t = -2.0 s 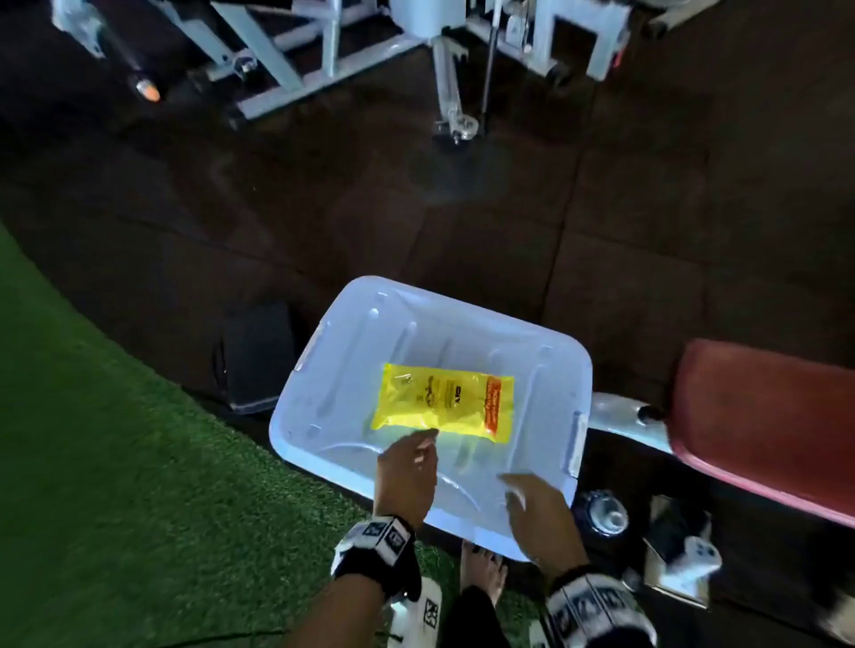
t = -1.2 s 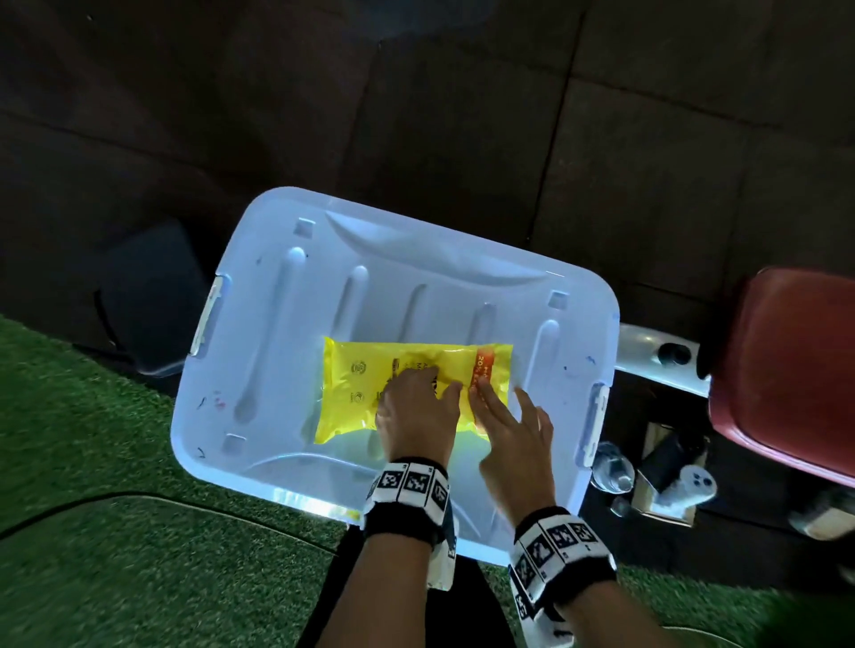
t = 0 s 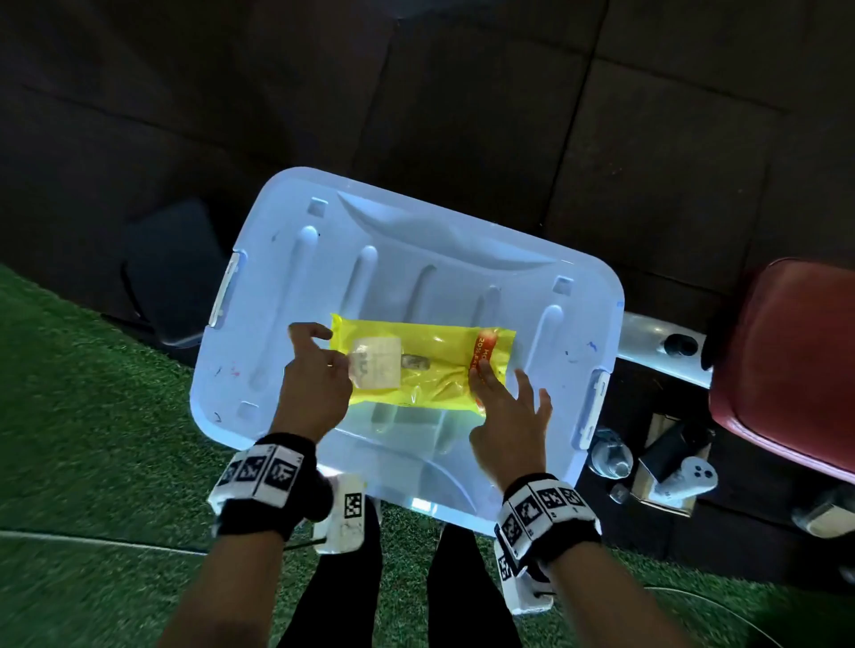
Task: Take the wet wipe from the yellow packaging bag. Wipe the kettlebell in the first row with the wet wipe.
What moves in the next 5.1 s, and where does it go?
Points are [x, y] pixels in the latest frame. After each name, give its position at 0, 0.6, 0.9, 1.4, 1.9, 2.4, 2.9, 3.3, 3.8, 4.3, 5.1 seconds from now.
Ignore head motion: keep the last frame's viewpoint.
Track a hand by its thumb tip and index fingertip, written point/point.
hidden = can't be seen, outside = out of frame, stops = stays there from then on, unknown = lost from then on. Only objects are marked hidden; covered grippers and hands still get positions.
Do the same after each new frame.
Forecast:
yellow wet wipe pack: [421, 365] [420, 365] [420, 363] [418, 364] [425, 365] [424, 341] [424, 341] hidden hidden hidden hidden
white wet wipe: hidden [424, 360] [415, 365] [469, 355] [521, 396] outside outside outside outside outside outside
left hand: [335, 364]/[330, 341] [341, 356]/[342, 336] [339, 358]/[345, 342] [381, 358]/[391, 334] [453, 425]/[448, 371] [476, 505]/[485, 457] outside outside/[674, 647] outside outside outside
right hand: [488, 432]/[471, 373] [418, 357]/[418, 360] [439, 370]/[432, 369] [446, 375]/[471, 362] [521, 410]/[521, 405] outside/[756, 646] outside outside outside outside outside

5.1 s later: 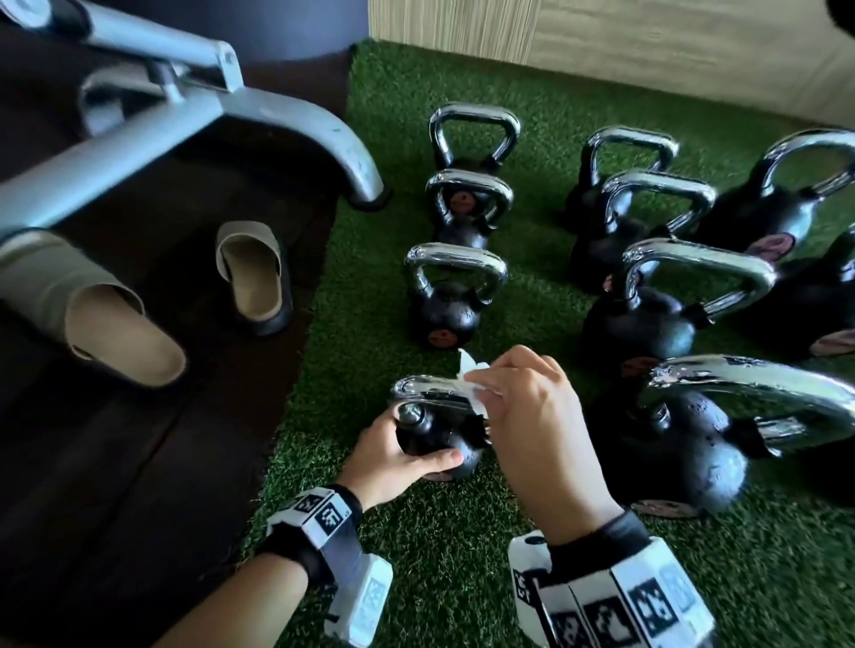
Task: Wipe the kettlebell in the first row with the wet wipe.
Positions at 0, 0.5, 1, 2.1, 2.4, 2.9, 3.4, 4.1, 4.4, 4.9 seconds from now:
white wet wipe: [473, 382] [533, 408] [523, 434] [446, 463] [443, 375] [445, 383] [379, 397] [425, 373] [429, 356] [451, 380]
small black kettlebell with chrome handle: [440, 428] [446, 427] [447, 428] [448, 421] [466, 431] [465, 432] [447, 427] [447, 422] [444, 416] [460, 421]
left hand: [462, 458]/[437, 420] [462, 458]/[435, 413] [463, 458]/[440, 415] [432, 474]/[442, 452] [443, 395]/[456, 367] [432, 405]/[447, 387] [377, 408]/[377, 386] [427, 375]/[428, 386] [427, 356]/[431, 357] [450, 401]/[452, 393]
right hand: [489, 395]/[466, 391] [538, 406]/[529, 388] [527, 424]/[515, 410] [486, 484]/[513, 467] [460, 422]/[475, 421] [459, 425]/[476, 428] [461, 419]/[476, 423] [470, 437]/[477, 405] [442, 426]/[454, 411] [445, 434]/[451, 416]

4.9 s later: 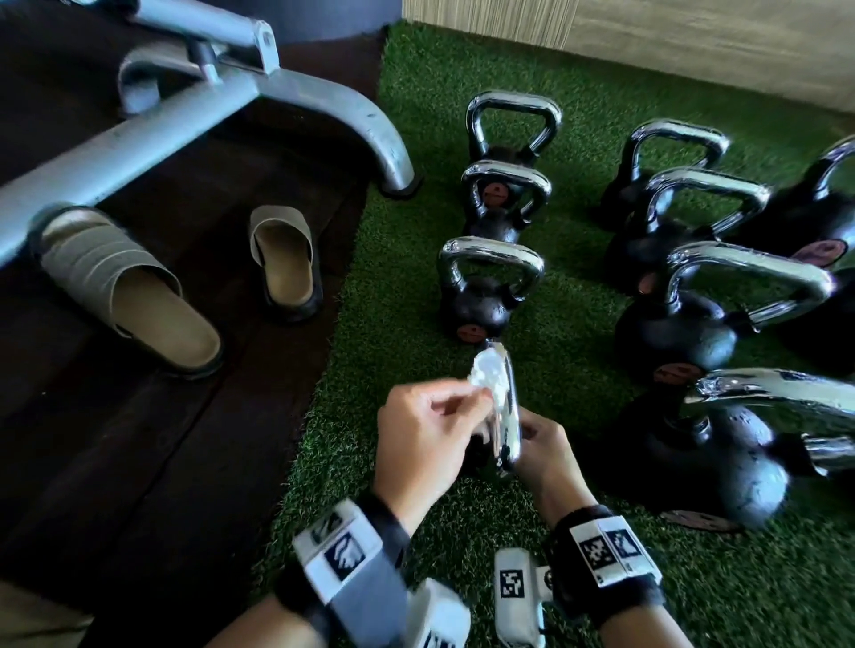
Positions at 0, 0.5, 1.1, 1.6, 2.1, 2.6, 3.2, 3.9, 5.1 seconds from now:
white wet wipe: [488, 378] [487, 454] [455, 431] [484, 410] [514, 378] [497, 352] [496, 344] [462, 417] [469, 411]
small black kettlebell with chrome handle: [494, 420] [478, 413] [488, 423] [488, 423] [481, 413] [469, 414] [470, 411] [450, 388] [456, 403]
left hand: [486, 400]/[489, 391] [481, 468]/[488, 445] [442, 441]/[457, 426] [465, 435]/[449, 380] [490, 459]/[474, 385] [482, 470]/[476, 379] [483, 466]/[472, 385] [476, 446]/[480, 420] [476, 468]/[471, 395]
right hand: [475, 431]/[481, 413] [476, 429]/[481, 416] [540, 382]/[544, 356] [499, 426]/[496, 392] [507, 381]/[517, 363] [488, 363]/[492, 342] [497, 351]/[497, 333] [464, 415]/[465, 403] [457, 420]/[441, 404]

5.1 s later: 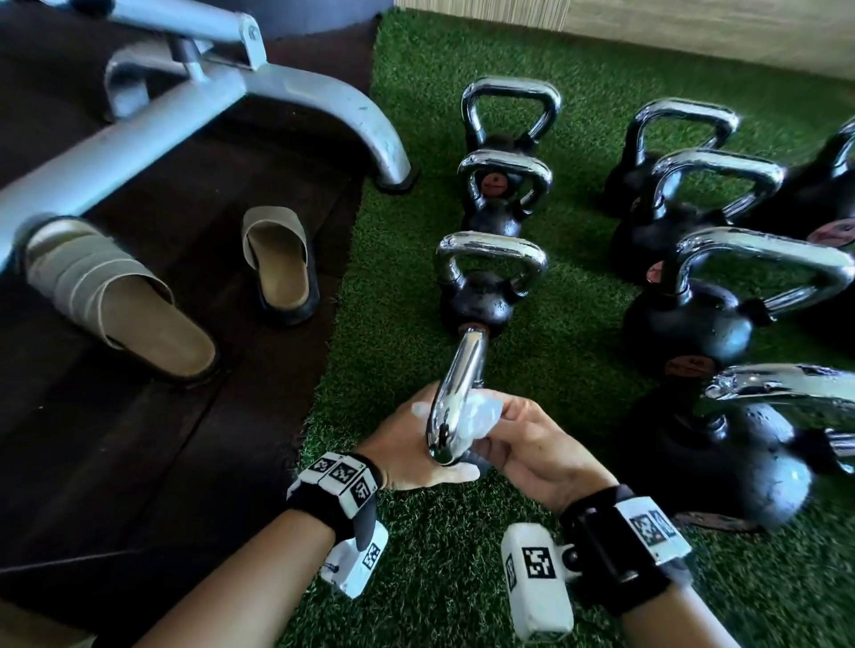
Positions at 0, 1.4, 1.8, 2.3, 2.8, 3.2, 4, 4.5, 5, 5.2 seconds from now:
white wet wipe: [470, 417] [502, 387] [507, 438] [547, 415] [568, 382] [607, 239] [504, 238] [542, 246] [546, 265] [538, 293]
small black kettlebell with chrome handle: [457, 408] [470, 418] [470, 420] [468, 409] [471, 424] stops
left hand: [481, 473]/[474, 396] [485, 477]/[475, 392] [435, 421]/[475, 364] [447, 386]/[439, 358] [391, 401]/[418, 346] [466, 296]/[449, 258] [474, 281]/[467, 285] stops
right hand: [458, 427]/[441, 409] [495, 378]/[503, 381] [505, 411]/[474, 423] [505, 434]/[505, 386] [561, 410]/[533, 369] [602, 251]/[588, 224] [500, 236]/[494, 234] [547, 241]/[538, 251] [542, 263]/[538, 261] [529, 292]/[526, 290]

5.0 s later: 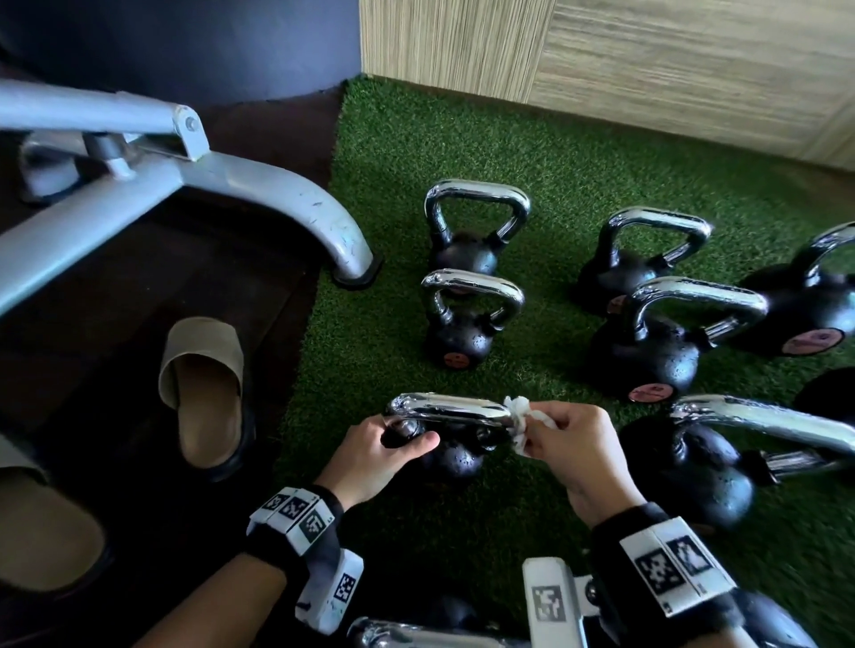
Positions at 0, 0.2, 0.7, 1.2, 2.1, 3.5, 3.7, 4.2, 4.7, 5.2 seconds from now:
white wet wipe: [522, 421] [514, 444] [499, 379] [448, 396] [409, 394] [429, 396] [443, 378] [441, 372] [421, 440] [407, 488]
left hand: [437, 436]/[431, 427] [439, 436]/[434, 424] [366, 377]/[373, 354] [439, 368]/[464, 365] [401, 400]/[410, 380] [431, 387]/[437, 379] [444, 370]/[450, 357] [431, 378]/[438, 361] [420, 438]/[432, 420] [418, 476]/[427, 450]
right hand: [518, 416]/[513, 416] [504, 445]/[500, 438] [503, 381]/[515, 372] [447, 393]/[451, 363] [467, 461]/[482, 445] [433, 441]/[444, 406] [438, 442]/[449, 412] [433, 443]/[440, 423] [434, 444]/[438, 424] [441, 444]/[446, 419]

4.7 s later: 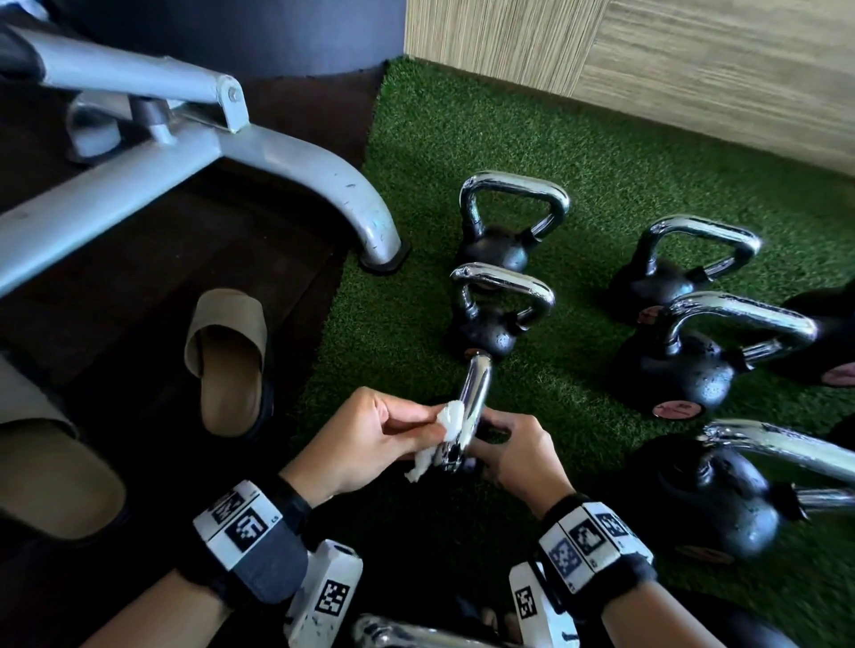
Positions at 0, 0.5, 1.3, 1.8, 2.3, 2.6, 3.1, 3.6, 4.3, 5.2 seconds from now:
white wet wipe: [440, 436] [420, 481] [449, 386] [510, 383] [489, 376] [489, 365] [454, 377] [450, 422] [442, 449] [473, 398]
small black kettlebell with chrome handle: [460, 420] [458, 421] [459, 431] [459, 431] [458, 415] [456, 410] [443, 394] [438, 391] [442, 408] [448, 415]
left hand: [439, 434]/[452, 416] [432, 471]/[444, 446] [435, 380]/[444, 382] [430, 494]/[444, 381] [464, 465]/[459, 384] [468, 465]/[463, 386] [470, 446]/[471, 380] [469, 447]/[468, 422] [456, 467]/[479, 392] [456, 475]/[465, 392]
right hand: [450, 440]/[455, 420] [457, 441]/[464, 415] [441, 409]/[453, 367] [510, 383]/[518, 366] [484, 373]/[482, 363] [488, 370]/[488, 352] [461, 384]/[459, 370] [449, 425]/[452, 411] [443, 432]/[437, 439] [459, 401]/[472, 391]

